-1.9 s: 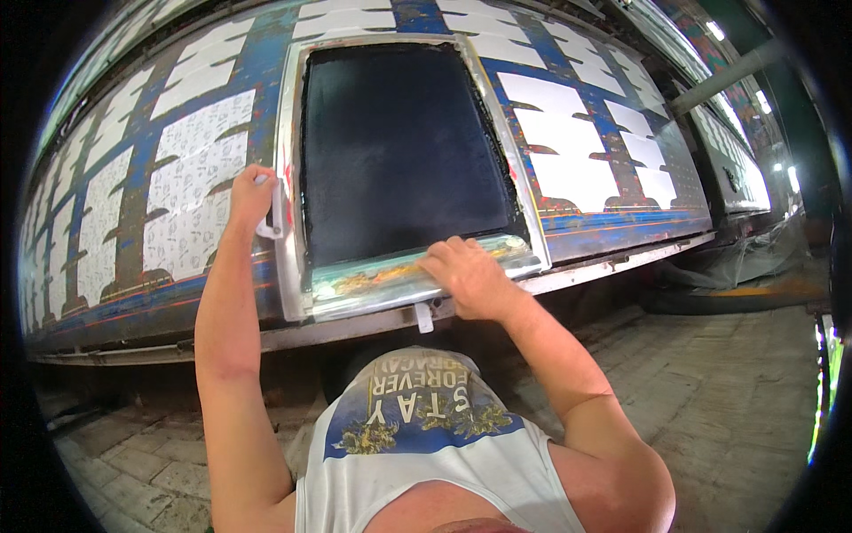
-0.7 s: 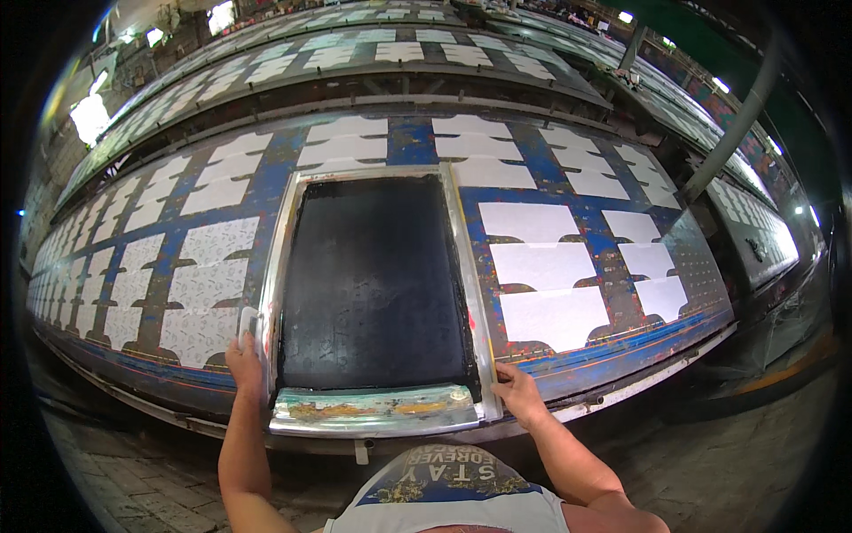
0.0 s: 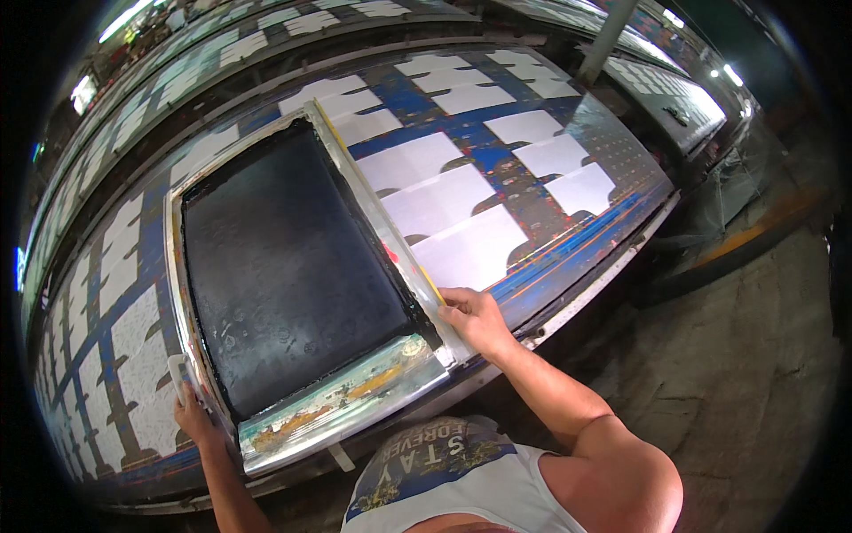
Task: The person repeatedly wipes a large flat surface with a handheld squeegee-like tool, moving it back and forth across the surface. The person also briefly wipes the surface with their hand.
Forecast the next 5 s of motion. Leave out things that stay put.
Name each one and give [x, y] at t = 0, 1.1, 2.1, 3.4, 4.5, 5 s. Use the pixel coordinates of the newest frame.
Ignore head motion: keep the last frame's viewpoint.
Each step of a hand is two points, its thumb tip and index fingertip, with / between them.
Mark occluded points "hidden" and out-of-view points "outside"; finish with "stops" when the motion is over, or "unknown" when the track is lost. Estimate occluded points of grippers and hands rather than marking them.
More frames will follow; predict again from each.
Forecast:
metal screen-printing frame with black mesh: [290, 273] [454, 199] [426, 218] [447, 211] [449, 215] [435, 216]
paint-stained metal squeegee: [346, 404] [496, 319] [507, 312] [498, 267] [450, 211] [389, 113]
left hand: [183, 383]/[193, 385] [317, 319]/[337, 327] [318, 303]/[316, 304] [347, 286]/[344, 273] [346, 294]/[345, 278] [354, 301]/[349, 284]
right hand: [440, 310]/[436, 294] [568, 246]/[560, 241] [541, 327]/[527, 308] [516, 258]/[491, 246] [472, 198]/[450, 191] [399, 111]/[384, 102]

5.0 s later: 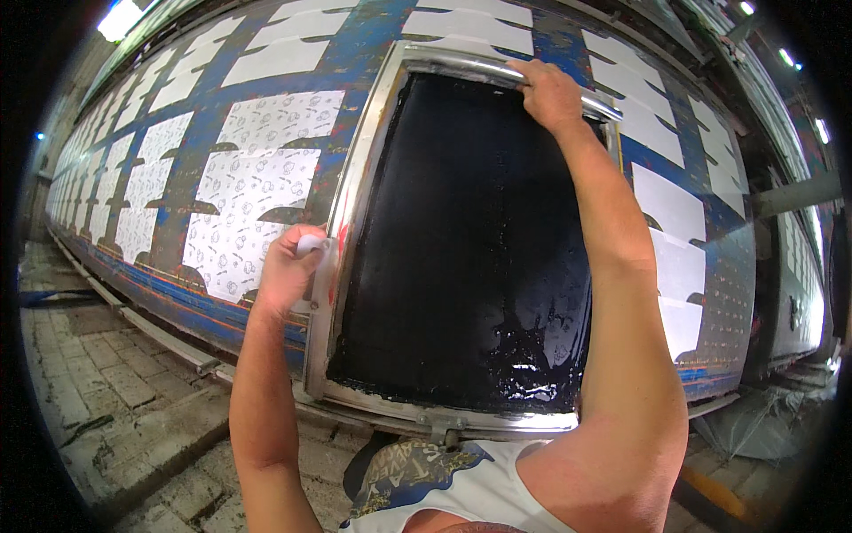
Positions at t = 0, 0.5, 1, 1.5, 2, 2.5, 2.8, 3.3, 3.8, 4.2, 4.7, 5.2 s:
metal screen-printing frame with black mesh: [469, 229] [474, 237] [482, 232] [489, 245] [489, 245] [481, 222] [470, 203] [466, 209] [494, 237] [549, 235] [663, 268] [670, 278]
paint-stained metal squeegee: [513, 80] [511, 91] [497, 227] [469, 371] [465, 387] [455, 383] [455, 383] [455, 383] [459, 388] [503, 401] [621, 400] [633, 397]
left hand: [321, 255]/[324, 237] [317, 254]/[321, 237] [325, 236]/[329, 225] [330, 232]/[336, 217] [326, 227]/[332, 211] [308, 227]/[314, 212] [304, 231]/[301, 230] [291, 246]/[293, 247] [280, 252]/[287, 260] [277, 231]/[289, 240] [512, 296]/[512, 301] [554, 315]/[551, 316]
right hand: [522, 85]/[511, 64] [533, 99]/[517, 87] [521, 242]/[509, 227] [495, 390]/[479, 374] [480, 422]/[467, 398] [713, 364]/[736, 341] [816, 356]/[816, 352] [724, 328]/[727, 308] [574, 378]/[576, 363] [621, 375]/[618, 359] [690, 374]/[691, 362] [694, 375]/[695, 362]

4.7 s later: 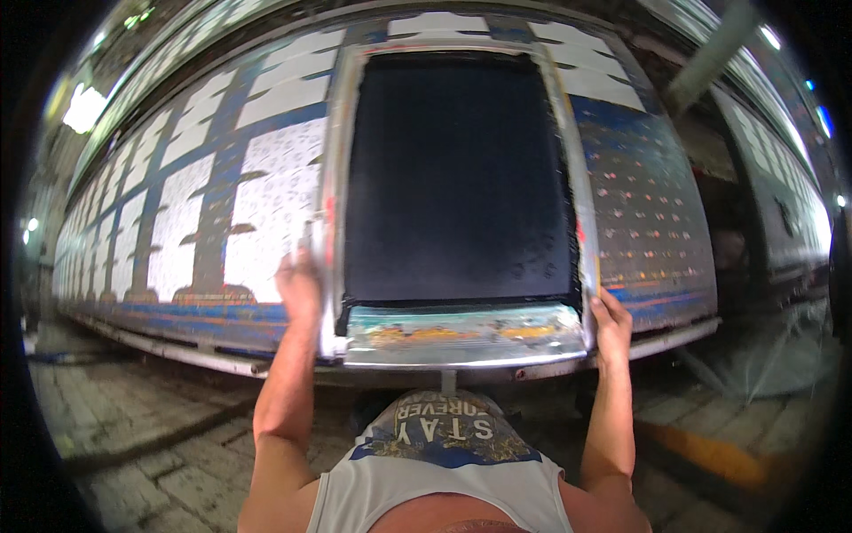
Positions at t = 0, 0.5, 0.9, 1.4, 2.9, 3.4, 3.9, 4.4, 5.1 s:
metal screen-printing frame with black mesh: [457, 180] [483, 189] [488, 192] [487, 195] [479, 204] [485, 204] [493, 203] [496, 203] [504, 190]
paint-stained metal squeegee: [463, 336] [496, 335] [502, 332] [505, 326] [480, 81] [491, 139] [508, 284] [508, 329] [501, 323]
left hand: [302, 248]/[311, 253] [338, 254]/[346, 258] [349, 252]/[357, 257] [369, 254]/[370, 257] [360, 280]/[358, 272] [361, 274]/[359, 263] [364, 259]/[363, 250] [364, 255]/[364, 249] [348, 258]/[348, 251]
right hand: [593, 299]/[595, 285] [614, 302]/[615, 287] [619, 302]/[621, 288] [539, 357]/[526, 333] [495, 83]/[478, 75] [510, 140]/[497, 136] [528, 287]/[512, 276] [522, 356]/[512, 327] [610, 310]/[615, 285]

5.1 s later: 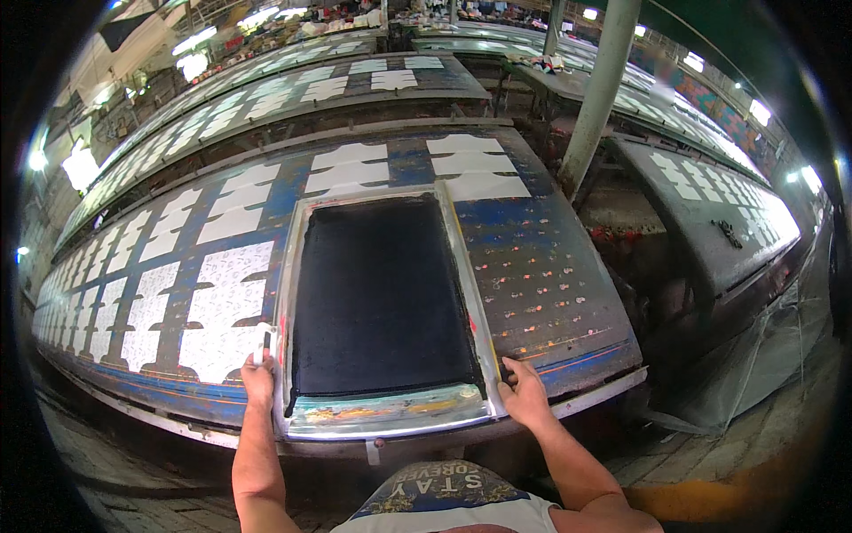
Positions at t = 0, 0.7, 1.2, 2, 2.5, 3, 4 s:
metal screen-printing frame with black mesh: [379, 296] [360, 283] [232, 332] [279, 318] [436, 276] [502, 257] [506, 234]
paint-stained metal squeegee: [386, 409] [367, 413] [276, 469] [330, 467] [509, 448] [561, 441] [585, 447]
left hand: [270, 357]/[269, 352] [235, 343]/[236, 341] [136, 437]/[146, 431] [156, 432]/[169, 429] [200, 421]/[198, 417] [217, 405]/[210, 392] [211, 408]/[190, 385]
right hand: [499, 387]/[501, 363] [485, 359]/[485, 343] [351, 392]/[349, 365] [429, 379]/[418, 351] [629, 326]/[595, 312] [687, 309]/[663, 289] [717, 303]/[686, 278]

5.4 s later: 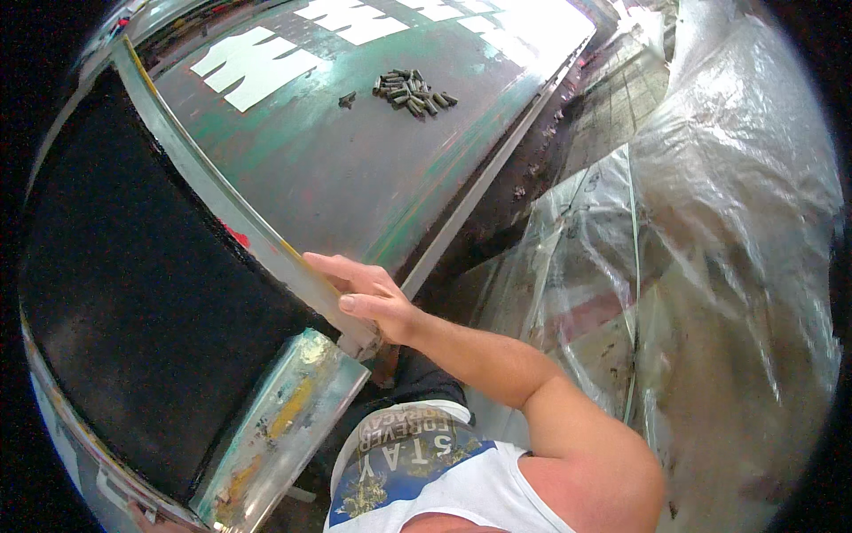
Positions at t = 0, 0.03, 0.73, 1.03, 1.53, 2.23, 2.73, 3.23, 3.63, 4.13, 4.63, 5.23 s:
metal screen-printing frame with black mesh: [146, 300] [145, 304] [189, 10] [199, 20] outside outside outside outside [518, 4] [537, 29] [541, 35] [547, 37]
paint-stained metal squeegee: [280, 429] [281, 431] [290, 396] [305, 354] [380, 237] [433, 170] [499, 121] [524, 98] [544, 78] [571, 84] stops
right hand: [345, 305]/[305, 256] [343, 303]/[302, 256] [376, 132]/[314, 130] [410, 127]/[350, 111] [464, 87]/[413, 75] [495, 78]/[459, 66] [541, 68]/[512, 55] [556, 64]/[530, 53] [567, 53]/[545, 47] [579, 62]/[567, 59] [583, 70]/[571, 66] [583, 79]/[582, 65]

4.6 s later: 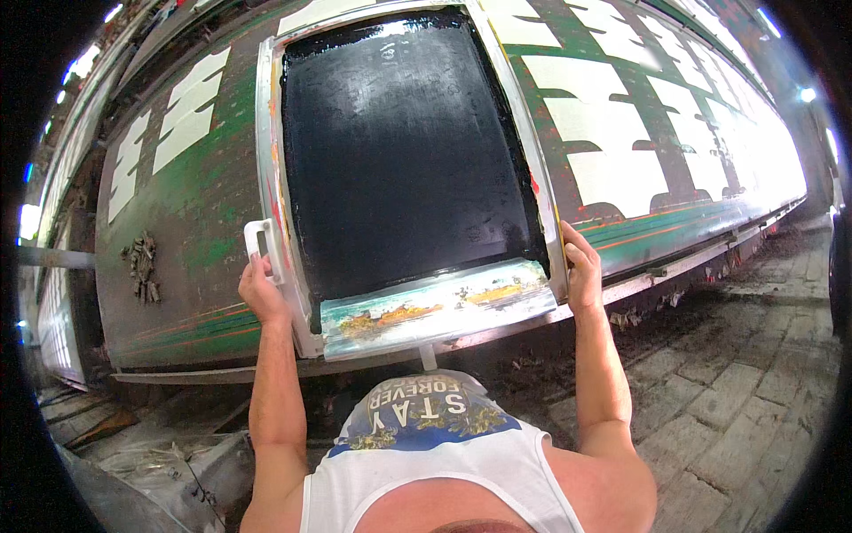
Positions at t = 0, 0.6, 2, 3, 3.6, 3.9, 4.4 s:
metal screen-printing frame with black mesh: [406, 160] [419, 164] [374, 198] [374, 198] [413, 165] [411, 165] [402, 172]
paint-stained metal squeegee: [437, 310] [442, 305] [439, 295] [436, 296] [439, 299] [434, 285] [427, 252]
left hand: [251, 255]/[270, 265] [272, 249]/[290, 265] outside [124, 365]/[117, 354] [275, 218]/[287, 216] [283, 230]/[287, 224] [284, 223]/[285, 216]
right hand: [570, 245]/[562, 223] [531, 275]/[538, 241] [482, 320]/[471, 300] [481, 324]/[466, 305] [471, 319]/[452, 301] [465, 297]/[437, 276] [446, 254]/[416, 234]

